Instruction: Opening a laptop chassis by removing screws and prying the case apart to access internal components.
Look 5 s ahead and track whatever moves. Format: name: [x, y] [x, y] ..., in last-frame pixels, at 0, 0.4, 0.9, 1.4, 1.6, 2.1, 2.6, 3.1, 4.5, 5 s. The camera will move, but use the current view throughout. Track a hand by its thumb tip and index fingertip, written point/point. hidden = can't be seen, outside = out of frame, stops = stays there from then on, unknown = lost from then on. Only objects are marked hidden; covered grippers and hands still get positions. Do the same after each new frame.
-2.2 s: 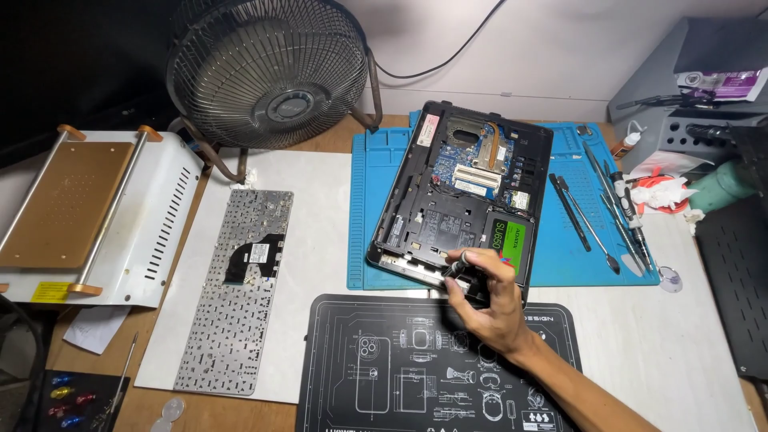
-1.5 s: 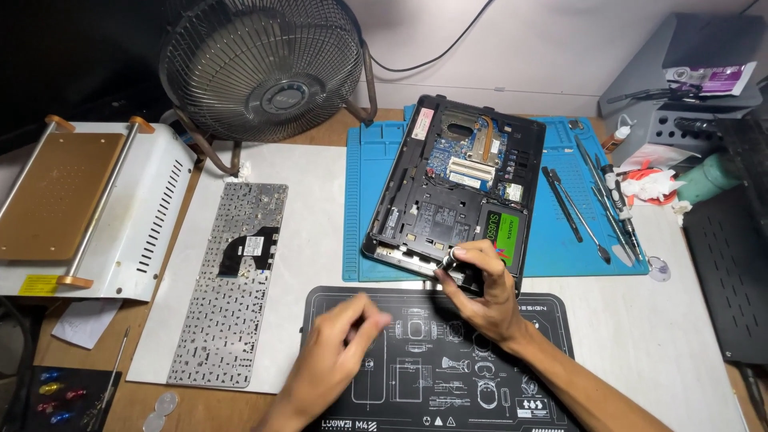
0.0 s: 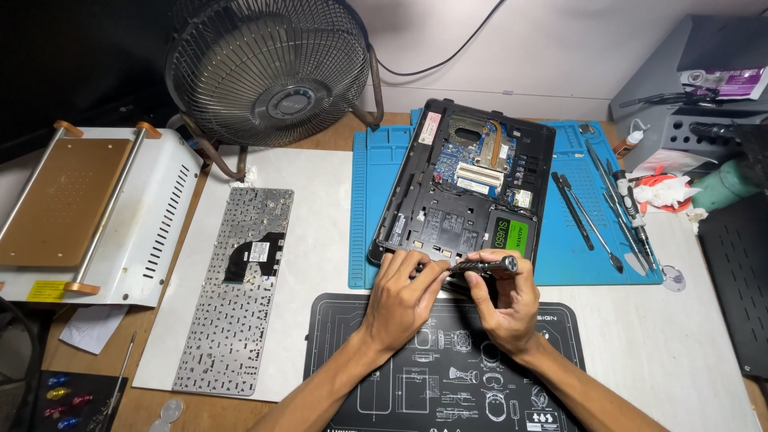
black precision screwdriver: [482, 266] [483, 266] [482, 269] [482, 271] [482, 273] [479, 281] [480, 284] [481, 285] [525, 107] [506, 108]
left hand: [443, 273]/[448, 269] [445, 274]/[450, 268] [446, 275]/[449, 268] [450, 277]/[445, 268] [448, 276]/[445, 269] [445, 275]/[440, 267] [441, 275]/[439, 269] [423, 262]/[431, 257] [412, 251]/[410, 249] [408, 255]/[409, 253]
right hand: [473, 273]/[487, 256] [473, 273]/[486, 257] [469, 273]/[485, 263] [463, 279]/[484, 263] [461, 280]/[481, 263] [455, 286]/[462, 270] [454, 287]/[462, 270] [461, 277]/[472, 268] [488, 121]/[519, 112] [474, 126]/[501, 112]

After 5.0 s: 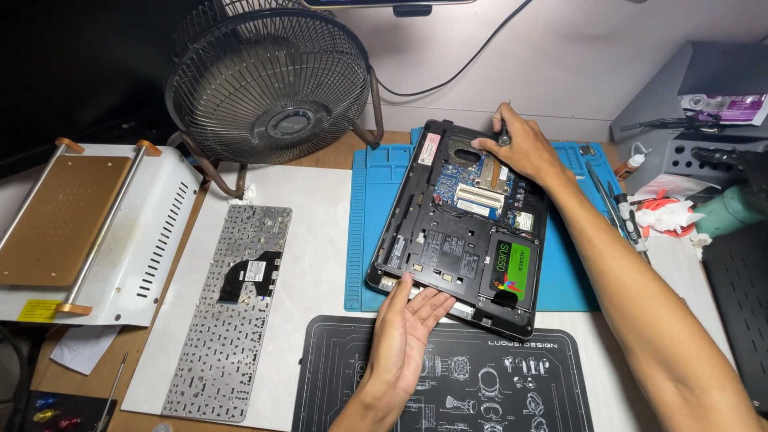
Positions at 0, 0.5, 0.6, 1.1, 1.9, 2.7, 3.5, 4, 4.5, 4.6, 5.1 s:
black laptop with exposed internals: [462, 228] [444, 247] [440, 257] [447, 286] stops
black precision screwdriver: [505, 128] [515, 134] [531, 157] [587, 271] [574, 280] [563, 241] [506, 212] [506, 209] [506, 208] [506, 211] [524, 222]
left hand: [405, 276]/[406, 271] [361, 290]/[371, 293] [345, 295]/[354, 298] [349, 239]/[340, 242] [358, 228]/[355, 239] [359, 227]/[341, 236] [478, 195]/[484, 188] [491, 195]/[486, 195] [490, 195]/[492, 192] [492, 201]/[493, 199] [489, 204]/[490, 203]
right hand: [473, 145]/[500, 132] [480, 151]/[510, 140] [494, 165]/[528, 157] [543, 265]/[587, 269] [541, 282]/[570, 281] [546, 235]/[552, 249] [509, 205]/[495, 207] [504, 210]/[498, 201] [512, 200]/[493, 204] [507, 205]/[494, 203] [517, 194]/[506, 202]

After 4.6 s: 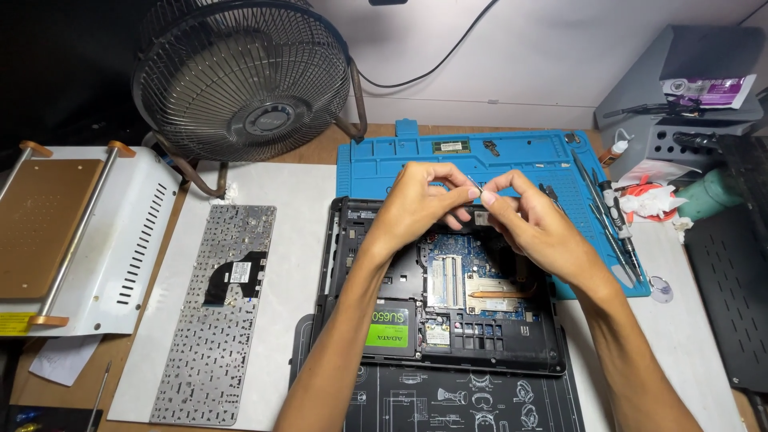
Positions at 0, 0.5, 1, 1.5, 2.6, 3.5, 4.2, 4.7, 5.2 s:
black precision screwdriver: [492, 204] [509, 215] [510, 206] [501, 201] [507, 203] [510, 199] [545, 187] [548, 185] [543, 189]
left hand: [477, 194]/[478, 193] [474, 198]/[475, 197] [494, 191]/[497, 187] [493, 182]/[493, 175] [490, 195]/[490, 193] [468, 203]/[468, 205] [400, 166]/[402, 168] [401, 158]/[405, 159] [406, 167]/[409, 170]
right hand: [492, 198]/[480, 197] [502, 187]/[491, 195] [506, 187]/[500, 175] [501, 184]/[498, 168] [495, 190]/[493, 183] [492, 196]/[486, 199] [520, 182]/[517, 181] [522, 180]/[520, 177] [517, 184]/[514, 180]

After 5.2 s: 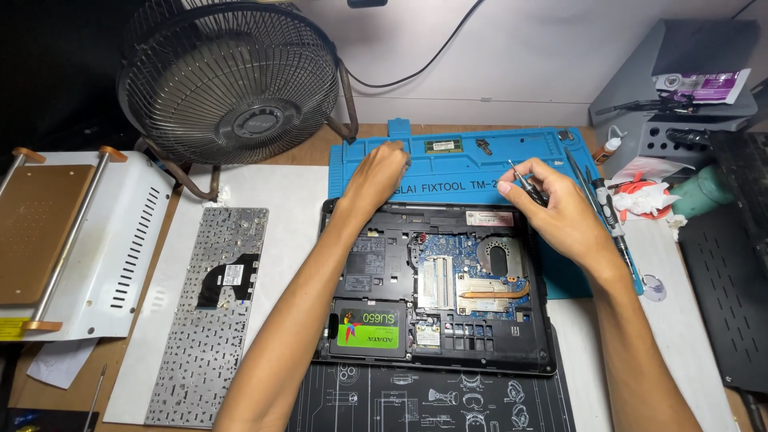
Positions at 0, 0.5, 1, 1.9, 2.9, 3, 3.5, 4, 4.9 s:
black precision screwdriver: [530, 188] [534, 184] [552, 180] [521, 207] [497, 215] [498, 213] [532, 190] [556, 192] [581, 146]
left hand: [398, 167]/[401, 170] [405, 170]/[411, 166] [399, 161]/[410, 158] [421, 207]/[428, 199] [422, 236]/[427, 220] [422, 236]/[426, 220] [416, 239]/[424, 216] [400, 229]/[410, 205] [362, 202]/[365, 179]
right hand: [505, 184]/[502, 180] [508, 186]/[506, 179] [522, 177]/[520, 170] [515, 221]/[503, 195] [481, 223]/[487, 212] [482, 222]/[487, 210] [526, 203]/[518, 183] [550, 203]/[543, 183] [562, 150]/[546, 158]

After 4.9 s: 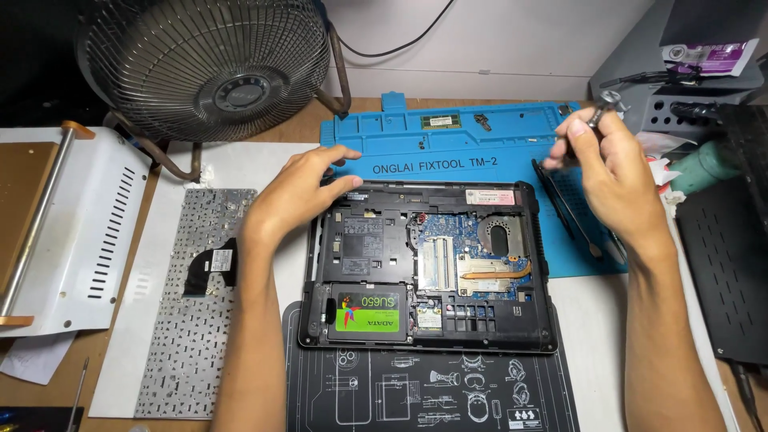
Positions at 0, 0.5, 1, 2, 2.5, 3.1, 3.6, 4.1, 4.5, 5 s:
black precision screwdriver: [594, 120] [588, 148] [576, 179] [568, 183] [590, 144] [610, 136] [616, 149] [673, 132] [638, 135] [620, 124]
metal spudger: [572, 216] [572, 216] [572, 216] [596, 217] [616, 192] [653, 197] [544, 170] [578, 184] [575, 192] [578, 207]
left hand: [359, 182]/[362, 157] [480, 246]/[479, 221] [486, 260]/[491, 234] [485, 260]/[490, 234] [544, 221]/[553, 200] [558, 195]/[564, 194] [445, 160]/[478, 152] [524, 164]/[532, 163] [533, 168]/[545, 168] [480, 178]/[477, 169]
right hand: [574, 125]/[555, 134] [568, 151]/[574, 154] [573, 187]/[576, 181] [569, 207]/[576, 190] [574, 173]/[584, 158] [596, 158]/[596, 150] [608, 173]/[602, 159] [640, 120]/[672, 157] [617, 134]/[624, 150] [613, 122]/[605, 155]

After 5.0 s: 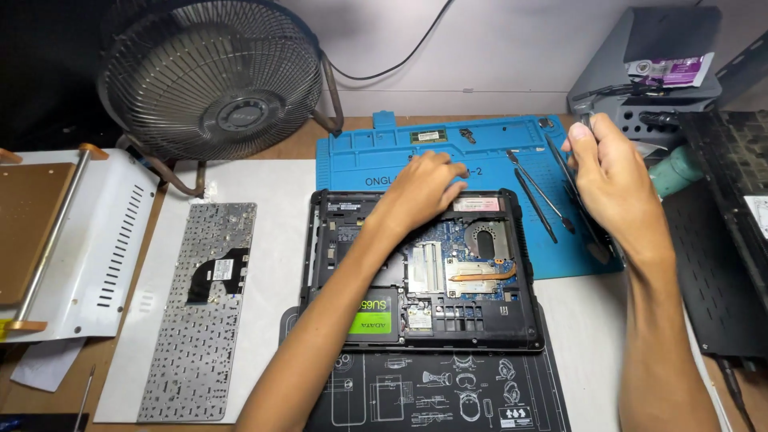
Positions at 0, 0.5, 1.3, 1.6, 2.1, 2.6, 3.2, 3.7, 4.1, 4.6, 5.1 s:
black laptop with exposed internals: [420, 269] [420, 270] [420, 269] [420, 260] [427, 272] [429, 293] [417, 280] stops
black precision screwdriver: [584, 130] [465, 365] [473, 386] [466, 389] [557, 274] [504, 217] [489, 213] [485, 219] [503, 217] [533, 219] [519, 230]
left hand: [465, 186]/[463, 177] [416, 200]/[402, 195] [445, 184]/[402, 194] [435, 169]/[412, 188] [362, 200]/[356, 218] [345, 287]/[350, 298] [334, 276]/[337, 293] [334, 283]/[333, 290] [378, 251]/[366, 264] [498, 214]/[489, 221] [484, 229]/[485, 232]
right hand: [578, 128]/[574, 158] [438, 354]/[431, 381] [452, 364]/[417, 360] [450, 357]/[418, 360] [530, 252]/[522, 273] [479, 215]/[477, 231] [467, 211]/[479, 214] [467, 224]/[472, 216] [506, 211]/[495, 189] [524, 224]/[542, 207] [504, 240]/[541, 220]

